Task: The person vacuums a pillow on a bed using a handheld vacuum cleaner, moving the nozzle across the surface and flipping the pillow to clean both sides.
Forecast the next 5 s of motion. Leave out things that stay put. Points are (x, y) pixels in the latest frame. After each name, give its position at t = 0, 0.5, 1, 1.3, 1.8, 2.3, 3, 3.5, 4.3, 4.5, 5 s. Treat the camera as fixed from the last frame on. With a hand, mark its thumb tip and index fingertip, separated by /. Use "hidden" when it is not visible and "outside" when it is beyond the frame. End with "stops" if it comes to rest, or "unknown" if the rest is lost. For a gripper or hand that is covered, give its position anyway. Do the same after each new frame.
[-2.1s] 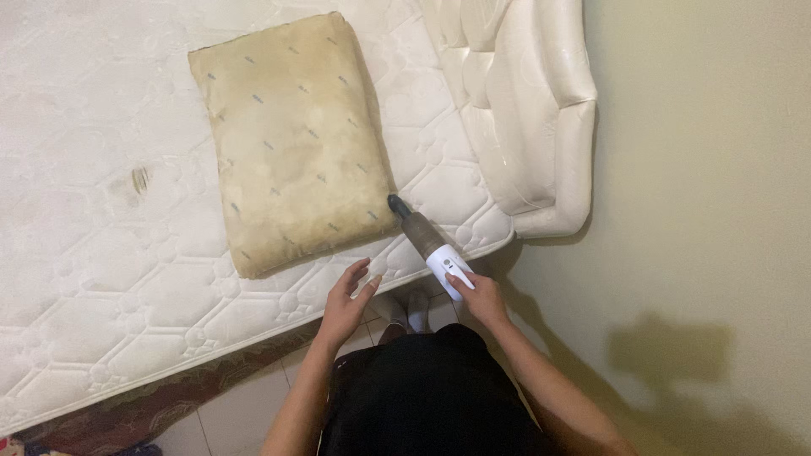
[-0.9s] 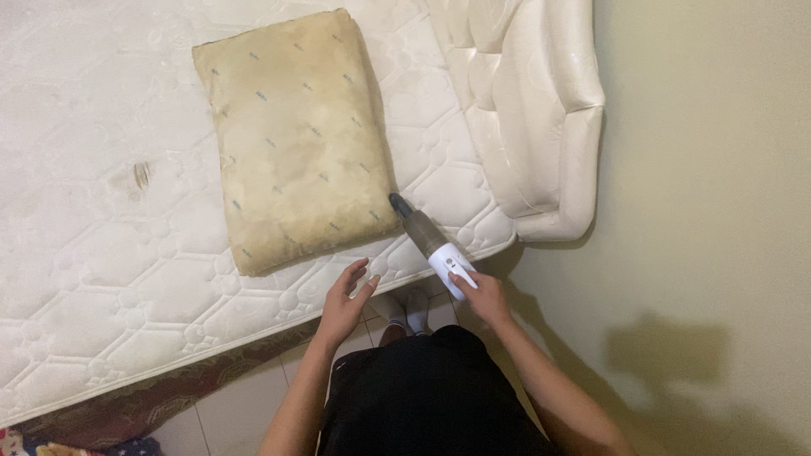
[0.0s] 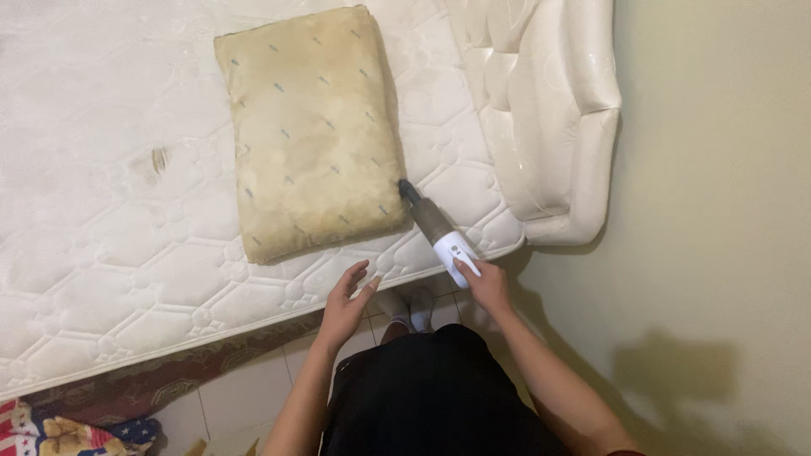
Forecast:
yellowed pillow with blue marks: (314, 136) (314, 136) (314, 136) (314, 136) (314, 136) (321, 131) (307, 148) (309, 158) (318, 156) stops
white handheld vacuum cleaner: (442, 236) (432, 204) (448, 252) (459, 260) (445, 203) (429, 168) (364, 115) (409, 123) (457, 138) (450, 110) (451, 108)
left hand: (375, 283)/(369, 262) (372, 285)/(364, 264) (383, 281)/(377, 260) (387, 277)/(380, 259) (344, 242)/(332, 226) (312, 205)/(278, 190) (397, 233)/(361, 219) (405, 206)/(391, 178) (425, 211)/(405, 168) (424, 189)/(405, 156) (403, 166)/(385, 145)
right hand: (458, 262)/(463, 260) (443, 226)/(451, 231) (465, 279)/(469, 275) (478, 288)/(483, 289) (455, 228)/(463, 234) (435, 188)/(444, 204) (379, 142)/(390, 137) (429, 150)/(434, 157) (471, 158)/(478, 165) (464, 129)/(471, 139) (462, 127)/(470, 135)

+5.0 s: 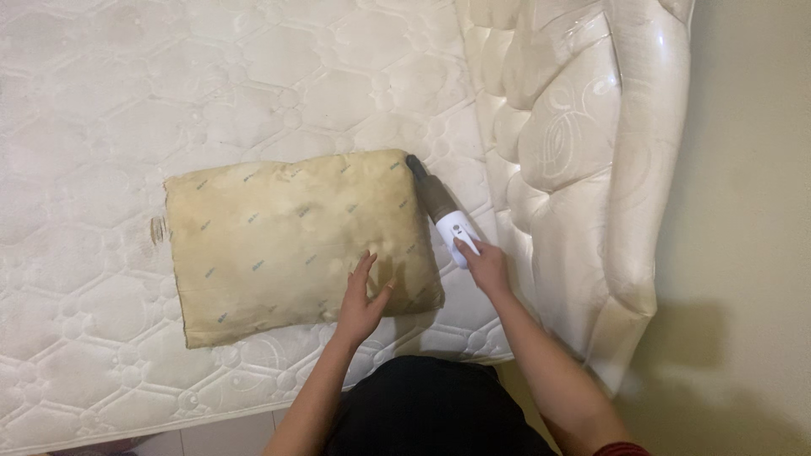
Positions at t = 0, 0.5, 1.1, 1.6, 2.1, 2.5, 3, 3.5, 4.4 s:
white handheld vacuum cleaner: (447, 213) (453, 251) (444, 218) (443, 206) (447, 241) (454, 257) (452, 223) (459, 232) (459, 277)
left hand: (390, 286)/(373, 256) (387, 289)/(371, 258) (386, 298)/(375, 268) (384, 299)/(373, 269) (387, 302)/(375, 271) (393, 301)/(381, 270) (410, 308)/(397, 277) (415, 324)/(397, 294) (401, 328)/(393, 295)
right hand: (457, 241)/(464, 241) (468, 281)/(473, 280) (456, 242)/(462, 246) (452, 230)/(458, 237) (460, 269)/(465, 272) (469, 288)/(474, 286) (467, 248)/(470, 252) (474, 255)/(476, 263) (478, 307)/(480, 305)

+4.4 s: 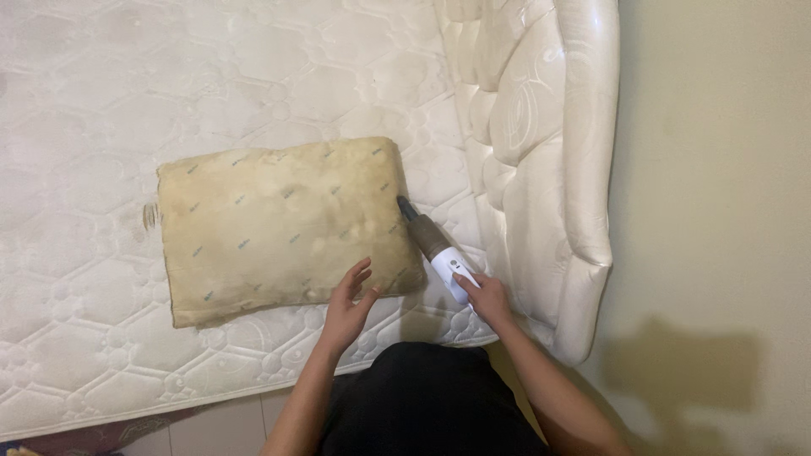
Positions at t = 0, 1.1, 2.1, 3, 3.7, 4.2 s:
white handheld vacuum cleaner: (440, 251) (440, 255) (434, 235) (450, 276) (441, 275) (429, 248)
left hand: (377, 289)/(370, 260) (377, 290)/(374, 263) (376, 293)/(370, 267) (376, 299)/(375, 274) (368, 308)/(366, 281) (358, 313)/(355, 288)
right hand: (457, 277)/(461, 279) (456, 284)/(461, 290) (449, 261)/(455, 267) (465, 306)/(468, 313) (455, 306)/(462, 309) (440, 275)/(445, 280)

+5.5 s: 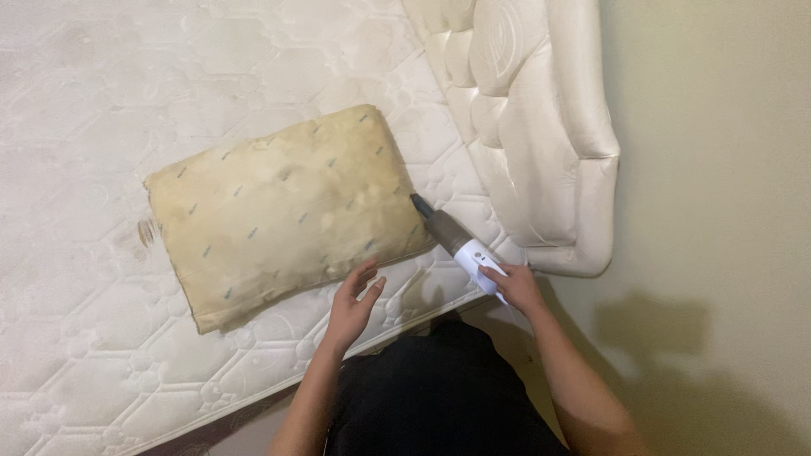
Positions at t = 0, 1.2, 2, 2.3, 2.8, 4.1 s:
white handheld vacuum cleaner: (463, 246) (472, 260) (478, 254) (478, 247) (470, 245) (478, 265)
left hand: (382, 283)/(376, 261) (388, 295)/(381, 271) (408, 301)/(399, 277) (412, 305)/(403, 280) (417, 308)/(407, 283) (425, 313)/(415, 289)
right hand: (483, 271)/(489, 273) (492, 286)/(498, 290) (497, 281)/(503, 280) (496, 276)/(501, 268) (490, 272)/(495, 274) (499, 292)/(502, 291)

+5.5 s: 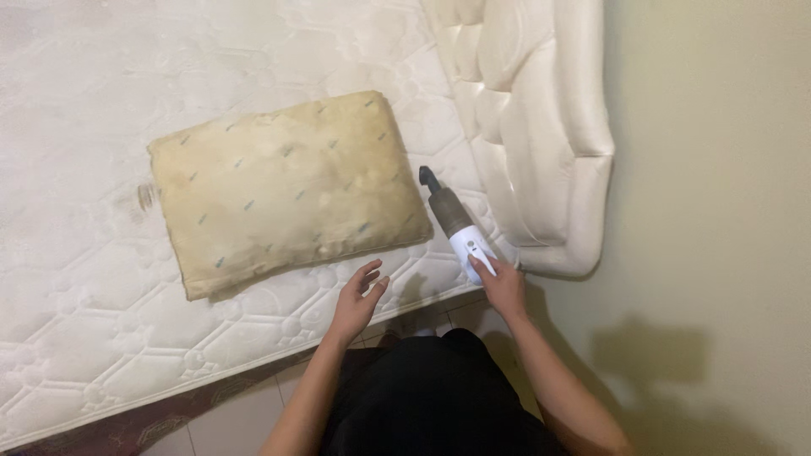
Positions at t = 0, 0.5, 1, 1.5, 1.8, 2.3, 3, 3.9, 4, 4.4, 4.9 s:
yellowed pillow with blue marks: (286, 193) (286, 193) (286, 193) (292, 195) (294, 185) (314, 195) (327, 195) (335, 179) stops
white handheld vacuum cleaner: (461, 229) (431, 195) (415, 168) (413, 147) (397, 120) (351, 107) (411, 144) (427, 149) (427, 148) (426, 130) (416, 95)
left hand: (386, 282)/(380, 262) (351, 257)/(345, 240) (316, 239)/(294, 211) (326, 234)/(278, 214) (344, 226)/(299, 208) (406, 212)/(358, 198) (345, 220)/(315, 205) (348, 228)/(298, 226) (349, 218)/(311, 210) (369, 187)/(360, 170) (373, 182)/(365, 167)
right hand: (473, 260)/(480, 258) (438, 219)/(447, 229) (421, 188)/(431, 197) (423, 165)/(436, 173) (407, 138)/(418, 147) (367, 128)/(376, 125) (430, 172)/(436, 169) (440, 167)/(445, 179) (440, 166)/(444, 176) (442, 147)/(445, 157) (429, 108)/(437, 122)

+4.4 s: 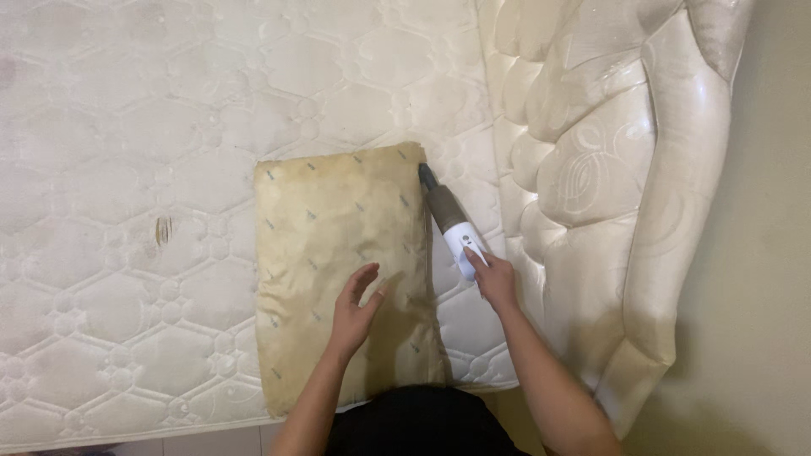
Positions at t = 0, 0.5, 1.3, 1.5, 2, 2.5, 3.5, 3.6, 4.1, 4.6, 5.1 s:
white handheld vacuum cleaner: (455, 224) (452, 179) (458, 234) (455, 217) (451, 171) (456, 205) (451, 201) (451, 202) (453, 246) (461, 267) (458, 228)
left hand: (382, 291)/(376, 264) (388, 290)/(382, 266) (394, 302)/(392, 277) (394, 303)/(392, 279) (391, 298)/(386, 273) (400, 296)/(397, 271) (400, 303)/(394, 280) (398, 305)/(393, 282) (398, 311)/(393, 288) (405, 315)/(402, 291) (400, 319)/(396, 295)
right hand: (468, 252)/(468, 254) (463, 201)/(467, 210) (472, 263)/(475, 262) (466, 245)/(470, 249) (459, 194)/(462, 200) (468, 233)/(470, 234) (461, 225)/(465, 229) (461, 227)/(463, 232) (464, 278)/(465, 276) (474, 300)/(475, 297) (465, 255)/(471, 257)

